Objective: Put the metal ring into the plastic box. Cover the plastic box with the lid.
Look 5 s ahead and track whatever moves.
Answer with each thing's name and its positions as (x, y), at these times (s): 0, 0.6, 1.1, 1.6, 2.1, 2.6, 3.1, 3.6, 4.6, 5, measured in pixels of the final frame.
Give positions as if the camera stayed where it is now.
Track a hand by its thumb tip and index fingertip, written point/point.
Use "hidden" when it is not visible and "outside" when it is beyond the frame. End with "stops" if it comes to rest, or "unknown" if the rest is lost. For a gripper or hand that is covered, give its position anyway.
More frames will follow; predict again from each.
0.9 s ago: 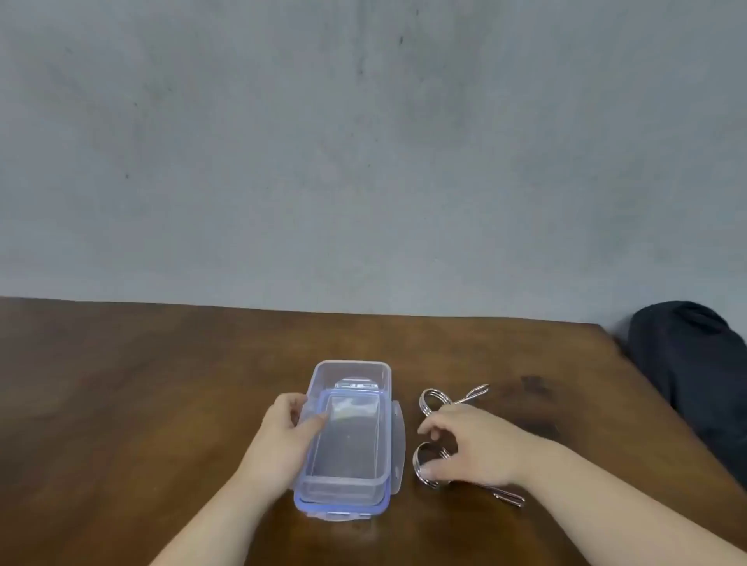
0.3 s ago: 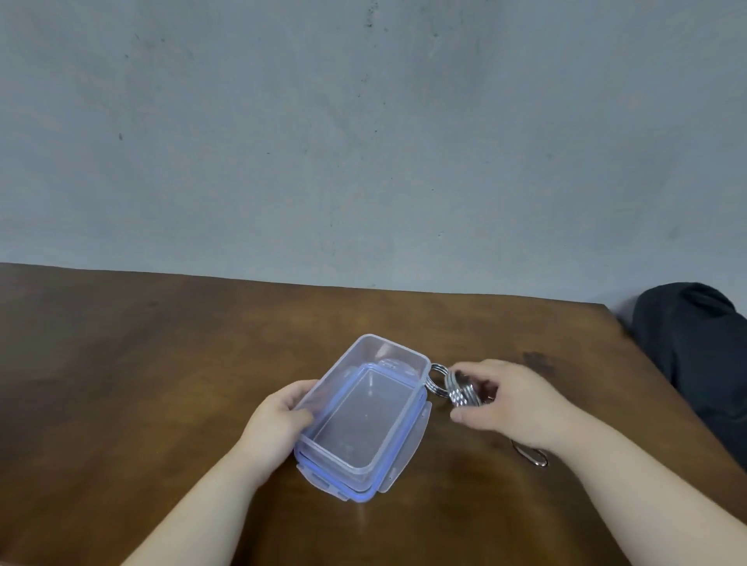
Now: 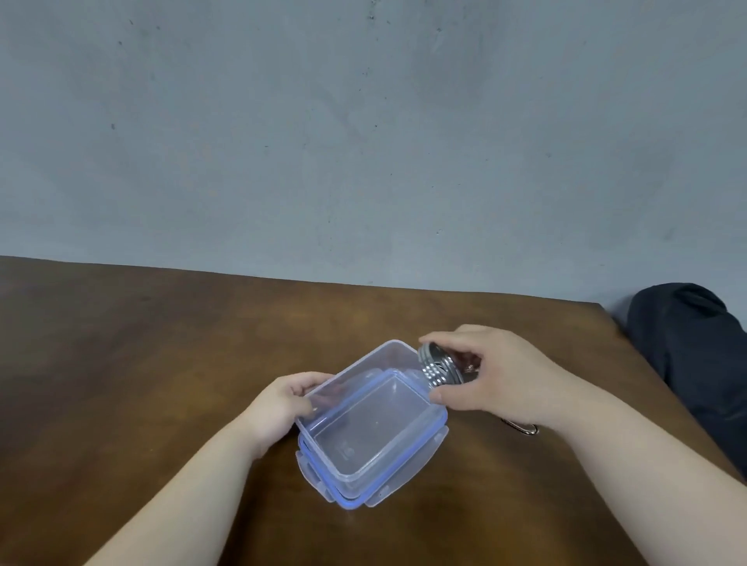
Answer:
clear plastic box: (371, 417) (372, 420) (377, 418) (398, 408) (404, 408) (394, 404) (400, 408) (397, 400) (423, 382) (428, 382)
clear lid with blue rim: (372, 439) (372, 445) (379, 439) (395, 429) (399, 428) (394, 427) (399, 430) (396, 424) (390, 408) (411, 374)
metal spring ring with handles: (444, 368) (351, 441) (387, 377) stops
metal spring ring with handles: (447, 378) (447, 378) (447, 378) (478, 383) (407, 336) (373, 403) (391, 402) (411, 368) stops
left hand: (311, 417)/(346, 388) (316, 407)/(333, 382) (311, 407)/(325, 392) (334, 381)/(352, 380) (345, 366)/(365, 369) (345, 365)/(361, 370) (342, 368)/(360, 373) (309, 398)/(327, 372) (324, 340)/(326, 367) (354, 306)/(354, 331)
right hand: (427, 396)/(412, 356) (355, 464)/(347, 442) (458, 347)/(422, 341) (482, 408)/(469, 385) (415, 375)/(405, 332) (382, 434)/(366, 391) (406, 408)/(392, 385) (410, 435)/(430, 439) (426, 403)/(444, 405) (503, 330)/(482, 333)

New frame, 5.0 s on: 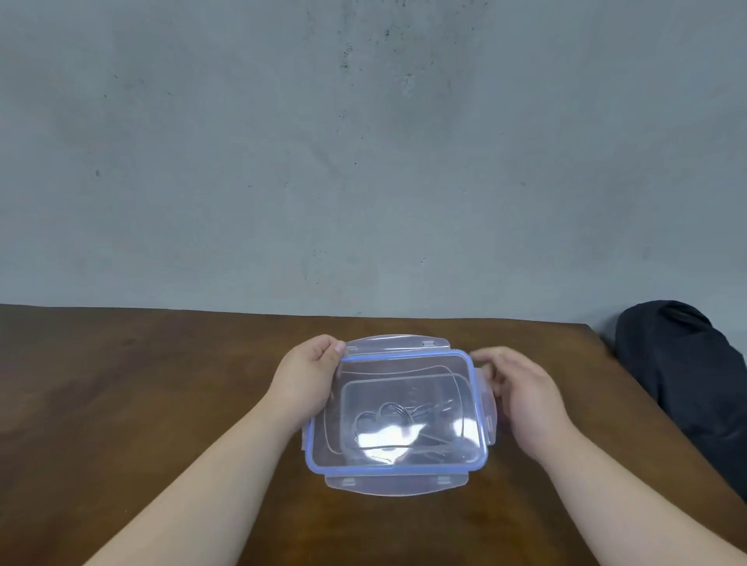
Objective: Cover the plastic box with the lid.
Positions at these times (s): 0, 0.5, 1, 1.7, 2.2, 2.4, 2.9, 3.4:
clear plastic box: (403, 420) (403, 420) (410, 421) (407, 415) (408, 412) (408, 406) (408, 405) (407, 411)
clear lid with blue rim: (397, 412) (416, 417) (411, 405) stops
left hand: (336, 344)/(336, 371) (353, 398)/(355, 389) (347, 376)/(350, 375) (352, 367)/(354, 366) (351, 374)/(360, 355) (361, 381)/(368, 355) (390, 457)/(392, 365) (392, 442)/(392, 362)
right hand: (488, 361)/(467, 366) (455, 373)/(455, 384) (458, 370)/(456, 376) (461, 370)/(451, 368) (457, 372)/(445, 357) (454, 380)/(443, 357) (430, 439)/(421, 361) (425, 448)/(417, 365)

